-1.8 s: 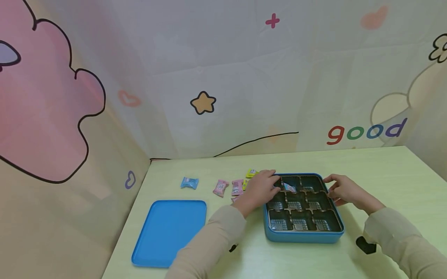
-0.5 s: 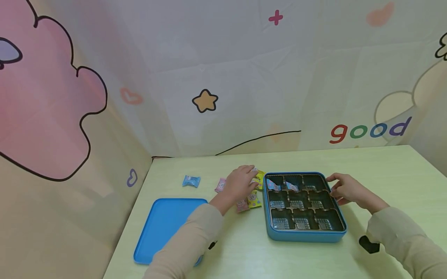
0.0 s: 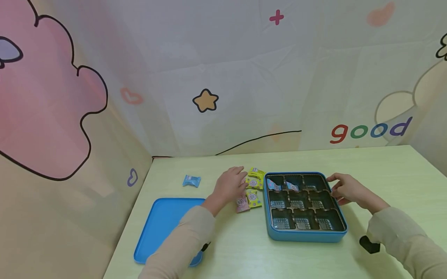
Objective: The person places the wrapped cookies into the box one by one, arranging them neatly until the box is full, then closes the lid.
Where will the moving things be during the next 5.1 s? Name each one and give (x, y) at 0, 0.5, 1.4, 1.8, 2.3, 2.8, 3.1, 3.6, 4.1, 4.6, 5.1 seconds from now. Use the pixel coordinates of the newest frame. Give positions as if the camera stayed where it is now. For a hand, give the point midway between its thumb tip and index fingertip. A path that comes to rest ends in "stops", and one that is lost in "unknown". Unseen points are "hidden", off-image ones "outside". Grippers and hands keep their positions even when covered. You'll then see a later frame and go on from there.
blue wrapped cookie: (191, 181) (191, 181) (191, 181) (191, 181) (191, 181) (191, 181) (191, 181) (191, 181) (197, 182) (197, 184) (200, 186)
left hand: (248, 176) (234, 176) (217, 176) (212, 177) (205, 177) (200, 178) (201, 176) (199, 178) (199, 180) (200, 182) (203, 184)

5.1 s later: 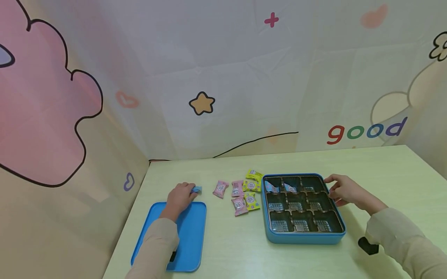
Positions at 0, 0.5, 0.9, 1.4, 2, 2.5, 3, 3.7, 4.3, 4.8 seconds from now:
blue wrapped cookie: (196, 189) (201, 187) (201, 186) (201, 187) (200, 188) (199, 188) (202, 186) (211, 183) (219, 185) (228, 185)
left hand: (200, 187) (204, 185) (203, 185) (203, 185) (202, 186) (201, 186) (204, 183) (212, 181) (219, 182) (227, 182)

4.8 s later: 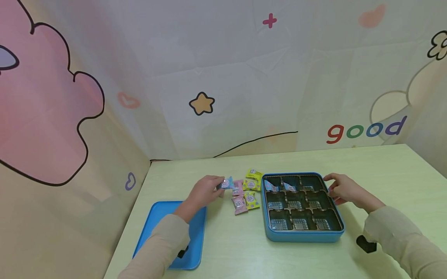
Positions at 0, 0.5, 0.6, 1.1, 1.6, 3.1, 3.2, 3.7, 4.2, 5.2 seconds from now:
blue wrapped cookie: (226, 184) (232, 184) (234, 185) (242, 184) (249, 185) (270, 187) (271, 187) (277, 187) (281, 186) (289, 185)
left hand: (227, 181) (232, 182) (233, 183) (241, 182) (248, 183) (267, 184) (268, 184) (274, 183) (277, 182) (285, 180)

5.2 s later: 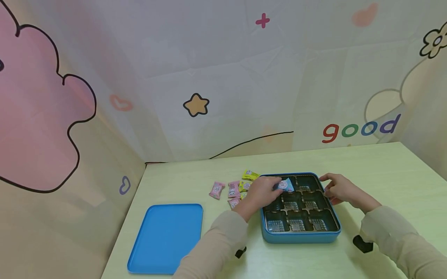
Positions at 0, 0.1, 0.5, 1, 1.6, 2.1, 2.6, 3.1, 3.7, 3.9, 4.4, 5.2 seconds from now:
blue wrapped cookie: (285, 185) (286, 185) (289, 185) (292, 184) (296, 183) (300, 184) (304, 183) (307, 183) (306, 186) (306, 187) stops
left hand: (281, 180) (282, 181) (285, 180) (288, 181) (291, 179) (295, 180) (297, 181) (301, 179) (304, 180) (304, 181) stops

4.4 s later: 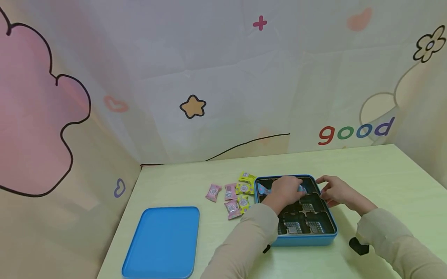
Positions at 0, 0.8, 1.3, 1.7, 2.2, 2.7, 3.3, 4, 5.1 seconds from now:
left hand: (302, 184) (298, 184) (291, 183) (285, 182) (279, 183) (272, 183) (262, 182) (247, 183) (226, 188)

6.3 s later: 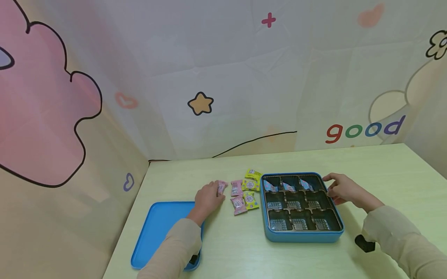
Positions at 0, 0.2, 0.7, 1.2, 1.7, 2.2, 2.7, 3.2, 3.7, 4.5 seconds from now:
pink wrapped cookie: (221, 187) (222, 187) (223, 187) (222, 189) (222, 188) (222, 188) (226, 188) (231, 188) (238, 189) (248, 192)
left hand: (224, 185) (223, 187) (222, 186) (223, 187) (222, 186) (224, 186) (226, 186) (232, 187) (236, 191) (247, 191)

